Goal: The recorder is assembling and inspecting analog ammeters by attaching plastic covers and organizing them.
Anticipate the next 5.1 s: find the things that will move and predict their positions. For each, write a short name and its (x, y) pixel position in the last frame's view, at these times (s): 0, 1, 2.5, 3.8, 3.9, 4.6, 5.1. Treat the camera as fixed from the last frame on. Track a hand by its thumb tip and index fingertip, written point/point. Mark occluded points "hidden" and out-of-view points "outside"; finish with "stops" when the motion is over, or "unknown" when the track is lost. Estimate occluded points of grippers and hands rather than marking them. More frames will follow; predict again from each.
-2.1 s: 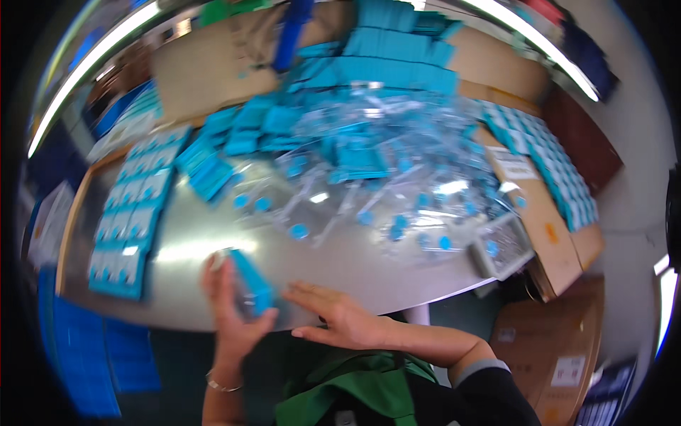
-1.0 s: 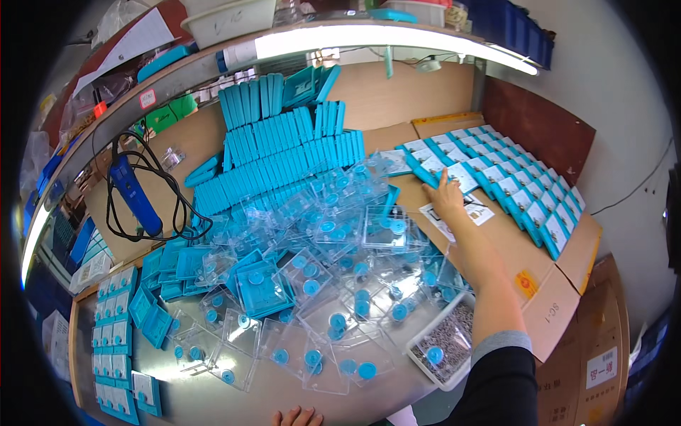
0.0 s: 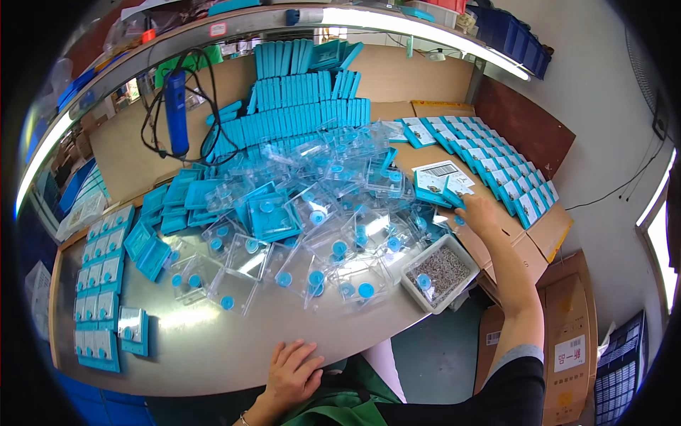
teal ammeter with white dial: (458, 190) (265, 354) (193, 366) (208, 335) (208, 336) (268, 358) (266, 360)
clear plastic cover with teal knob: (234, 291) (234, 291) (259, 313) (270, 349) (270, 349) (276, 338) (276, 345)
small black screwdriver: hidden (278, 355) (311, 354) hidden hidden hidden hidden
left hand: (318, 372)/(319, 361) (275, 363)/(280, 349) (207, 379)/(207, 363) (224, 341)/(226, 331) (224, 341)/(225, 331) (241, 352)/(272, 343) (239, 355)/(274, 347)
right hand: (460, 211)/(468, 203) (287, 294)/(274, 288) (275, 321)/(280, 331) (282, 366)/(265, 334) (283, 365)/(266, 334) (290, 360)/(276, 328) (288, 364)/(275, 336)

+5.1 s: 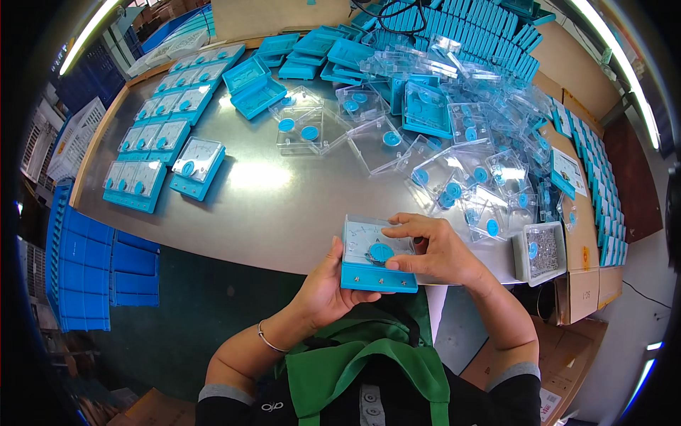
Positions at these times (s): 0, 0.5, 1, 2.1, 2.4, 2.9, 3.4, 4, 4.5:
teal ammeter with white dial: (379, 257) (372, 260) (389, 272) (393, 277) (391, 276) (370, 261) (314, 205) (302, 225) (313, 225)
clear plastic cover with teal knob: (380, 243) (372, 251) (390, 263) (394, 268) (392, 266) (371, 253) (298, 210) (278, 226) hidden
teal plastic back case: (259, 98) (259, 98) (259, 98) (259, 98) (259, 98) (259, 98) (259, 98) (259, 98) (275, 80)
left hand: (331, 238)/(374, 243) (362, 278)/(370, 252) (374, 293)/(385, 265) (376, 293)/(390, 269) (374, 291)/(388, 269) (353, 280)/(370, 257) (320, 223)/(288, 175) (287, 239)/(288, 188) (298, 235)/(310, 191)
right hand: (392, 270)/(388, 232) (397, 281)/(399, 239) (392, 274)/(377, 264) (398, 284)/(391, 277) (394, 287)/(389, 280) (401, 273)/(389, 265) (338, 247)/(345, 230) (260, 121)/(251, 92) (288, 120)/(267, 105)

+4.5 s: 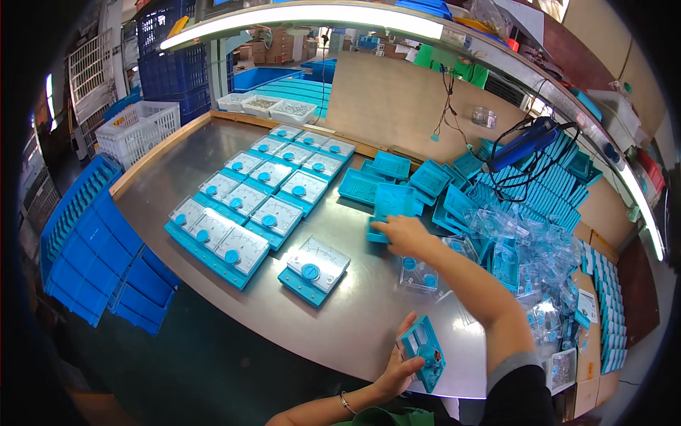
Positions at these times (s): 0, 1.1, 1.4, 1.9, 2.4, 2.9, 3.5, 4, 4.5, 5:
assembled teal ammeter: (315, 271) (315, 271) (315, 271) (315, 271) (315, 271) (315, 271) (315, 271) (351, 230) (382, 163) hidden
teal ammeter with white dial: (424, 353) (444, 341) (444, 358) (437, 377) (437, 371) (456, 368) (371, 361) (320, 275) (355, 190) hidden
clear plastic cover with teal knob: hidden hidden hidden (419, 370) (421, 365) (446, 367) (363, 363) (321, 269) (357, 186) hidden
teal plastic back case: (361, 186) (361, 186) (453, 235) (482, 336) (470, 355) (456, 363) (371, 357) (324, 291) (357, 198) hidden
teal plastic back case: (394, 206) (480, 276) stops
teal plastic back case: (392, 165) (392, 173) (473, 213) (452, 233) stops
left hand: (423, 361)/(415, 321) (416, 364)/(411, 327) (410, 365)/(413, 322) (406, 374)/(402, 329) (412, 373)/(400, 325) (435, 384)/(411, 325) (359, 375)/(339, 321) (349, 289)/(346, 243) (372, 187)/(373, 167) (352, 229)/(367, 205)
right hand: (395, 246)/(378, 225) (382, 203)/(387, 191) (471, 252)/(470, 236) (485, 346)/(486, 336) (461, 377)/(461, 345) (440, 395)/(450, 345) (417, 392)/(408, 361) (422, 380)/(408, 364) (429, 383)/(416, 369) (559, 344)/(558, 333)

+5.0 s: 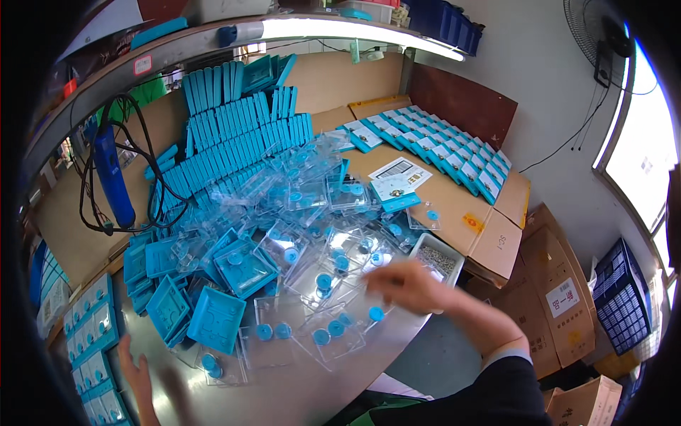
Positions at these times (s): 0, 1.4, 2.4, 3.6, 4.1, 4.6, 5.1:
teal ammeter with white dial: (396, 194) (289, 392) outside outside outside outside outside
clear plastic cover with teal knob: hidden (229, 390) (243, 365) (272, 404) (266, 404) (267, 410) (267, 423)
small black screwdriver: hidden (277, 422) (302, 358) hidden hidden hidden hidden
left hand: (141, 362)/(127, 337) (286, 417)/(281, 400) outside outside/(223, 425) outside outside/(229, 418) outside/(230, 407)
right hand: (377, 287)/(364, 277) (268, 369)/(255, 366) (247, 375)/(236, 369) (294, 410)/(270, 397) (294, 409)/(268, 394) (305, 410)/(268, 397) (305, 424)/(275, 418)

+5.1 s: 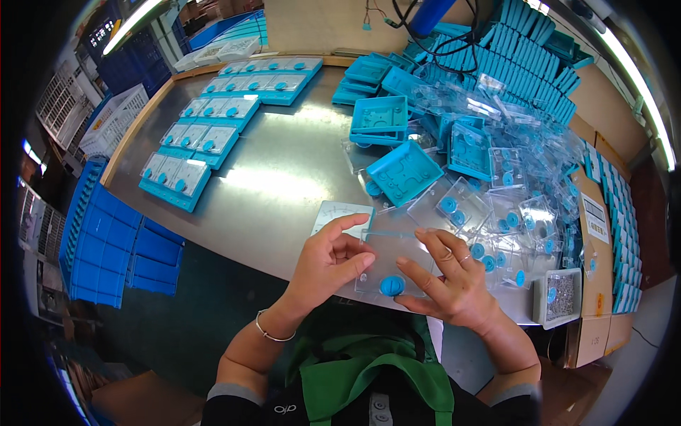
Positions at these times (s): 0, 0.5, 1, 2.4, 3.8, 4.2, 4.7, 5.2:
teal ammeter with white dial: (340, 222) (340, 222) (340, 222) (391, 273) hidden (334, 244) (390, 269) (400, 277)
clear plastic cover with teal knob: (394, 261) (390, 269) (392, 284) (453, 284) (398, 272) (411, 264) (416, 245) (402, 255)
left hand: (366, 261)/(365, 222) (358, 266)/(356, 223) (306, 236)/(300, 215) (364, 278)/(378, 261) unknown
right hand: (407, 294)/(405, 264) (406, 299)/(406, 265) (404, 314)/(406, 281) (406, 240)/(408, 229) (402, 301)/(401, 270) (418, 294)/(424, 258) (428, 279)/(442, 223) (414, 286)/(420, 229)

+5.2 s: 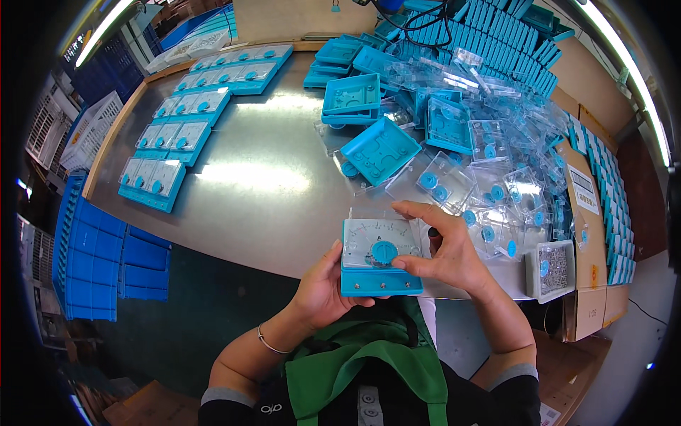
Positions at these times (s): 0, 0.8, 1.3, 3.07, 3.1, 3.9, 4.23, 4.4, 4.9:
teal ammeter with white dial: (381, 258) (374, 261) (365, 261) (381, 269) (382, 269) (382, 268) (367, 260) (360, 247) (304, 242)
clear plastic cover with teal knob: (383, 234) (373, 252) (365, 252) (381, 260) (382, 260) (382, 259) (367, 252) (359, 244) (279, 235)
small black screwdriver: hidden hidden (478, 277) hidden hidden hidden hidden (410, 274) (441, 201)
left hand: (333, 242)/(374, 244) (358, 279)/(367, 255) (349, 278)/(362, 255) (355, 283)/(374, 263) (356, 283)/(375, 263) (356, 282)/(376, 264) (343, 279)/(361, 255) (341, 269)/(340, 228) (299, 251)/(278, 197)
right hand: (399, 266)/(400, 206) (389, 290)/(385, 234) (422, 284)/(426, 252) (386, 285)/(379, 279) (386, 287)/(379, 280) (382, 299)/(384, 284) (400, 284)/(395, 274) (391, 280)/(393, 273) (370, 185)/(381, 178)

